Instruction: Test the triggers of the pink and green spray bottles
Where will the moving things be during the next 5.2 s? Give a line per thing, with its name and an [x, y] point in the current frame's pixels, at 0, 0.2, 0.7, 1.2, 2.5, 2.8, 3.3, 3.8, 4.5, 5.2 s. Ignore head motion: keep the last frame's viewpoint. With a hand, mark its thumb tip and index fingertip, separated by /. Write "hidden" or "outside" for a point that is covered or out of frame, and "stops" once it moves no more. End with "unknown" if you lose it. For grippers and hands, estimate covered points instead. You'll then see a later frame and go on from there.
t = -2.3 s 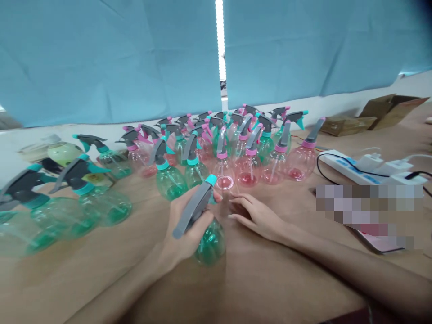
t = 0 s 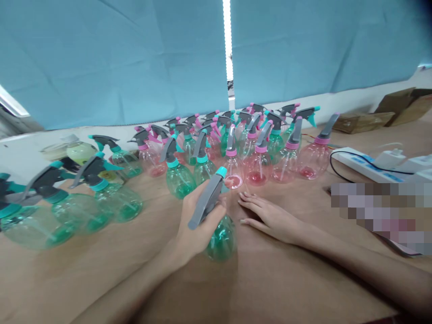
green spray bottle with grey trigger head: [217, 222] [217, 223] [217, 223] [217, 225] [216, 222] [216, 222] [215, 225] [215, 223] [212, 221] [147, 203]
left hand: [224, 204]/[225, 204] [226, 202]/[222, 207] [227, 200]/[230, 197] [225, 203]/[231, 196] [224, 200]/[215, 208] [225, 202]/[218, 209] [221, 205]/[228, 201] [227, 199]/[231, 193] [223, 230]/[218, 197] [149, 204]/[142, 200]
right hand: [242, 223]/[238, 202] [242, 223]/[236, 202] [242, 224]/[237, 202] [242, 223]/[236, 202] [242, 223]/[238, 202] [242, 223]/[237, 202] [243, 224]/[237, 203] [242, 224]/[237, 202] [241, 221]/[236, 203] [175, 192]/[179, 180]

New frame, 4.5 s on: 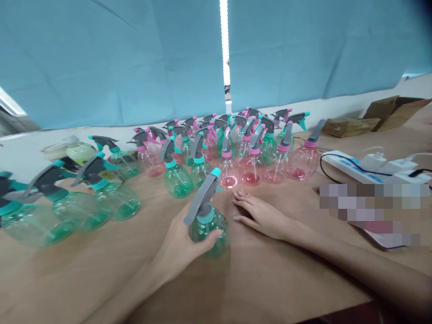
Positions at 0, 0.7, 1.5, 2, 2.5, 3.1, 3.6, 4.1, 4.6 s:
green spray bottle with grey trigger head: [207, 219] [145, 201] [147, 185] stops
green spray bottle with grey trigger head: [175, 173] [175, 173] [176, 179] [178, 220] [218, 229] [214, 217] [214, 213] stops
left hand: [217, 226]/[213, 196] [147, 203]/[140, 199] [151, 192]/[133, 175] [179, 226]/[170, 198] [231, 202]/[231, 191] [221, 197]/[227, 196] [222, 195]/[227, 190] stops
right hand: [235, 219]/[231, 203] [173, 192]/[176, 180] [167, 186]/[181, 170] [176, 233]/[186, 213] [201, 255]/[213, 214] [235, 214]/[232, 204] [233, 220]/[229, 201] stops

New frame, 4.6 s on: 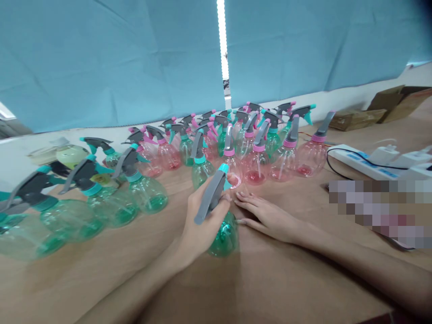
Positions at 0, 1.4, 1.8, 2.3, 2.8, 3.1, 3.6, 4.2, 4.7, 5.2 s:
left hand: [229, 195]/[231, 191] [229, 196]/[230, 200] [229, 193]/[229, 193] [229, 194]/[227, 195] [227, 197]/[228, 196] [226, 198]/[227, 197] [226, 199]/[226, 199] [224, 199]/[230, 198] [226, 200]/[225, 202] [225, 201]/[229, 198]

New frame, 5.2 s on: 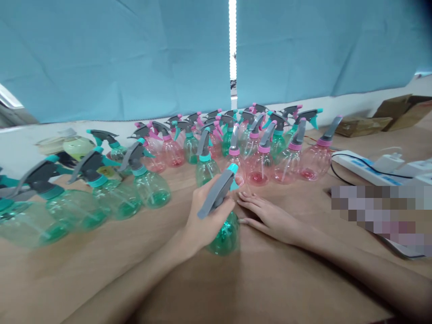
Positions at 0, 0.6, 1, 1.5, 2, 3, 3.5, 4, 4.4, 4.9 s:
left hand: [230, 198]/[234, 196] [232, 197]/[232, 199] [233, 196]/[233, 198] [233, 195]/[230, 200] [233, 196]/[226, 202] [233, 194]/[234, 194] [233, 194]/[234, 193] [234, 193]/[234, 194] [235, 194]/[233, 196] [231, 197]/[232, 199]

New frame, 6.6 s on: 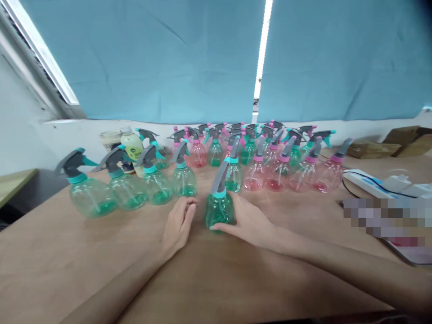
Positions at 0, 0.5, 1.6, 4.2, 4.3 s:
green spray bottle with grey trigger head: [219, 202] [205, 185] [209, 170] stops
left hand: [193, 205]/[199, 206] [192, 208]/[197, 222] [199, 210]/[203, 224] unknown
right hand: [213, 226]/[220, 196] [202, 203]/[210, 178] [237, 175]/[243, 165] [262, 222]/[255, 201] [262, 222]/[255, 202]

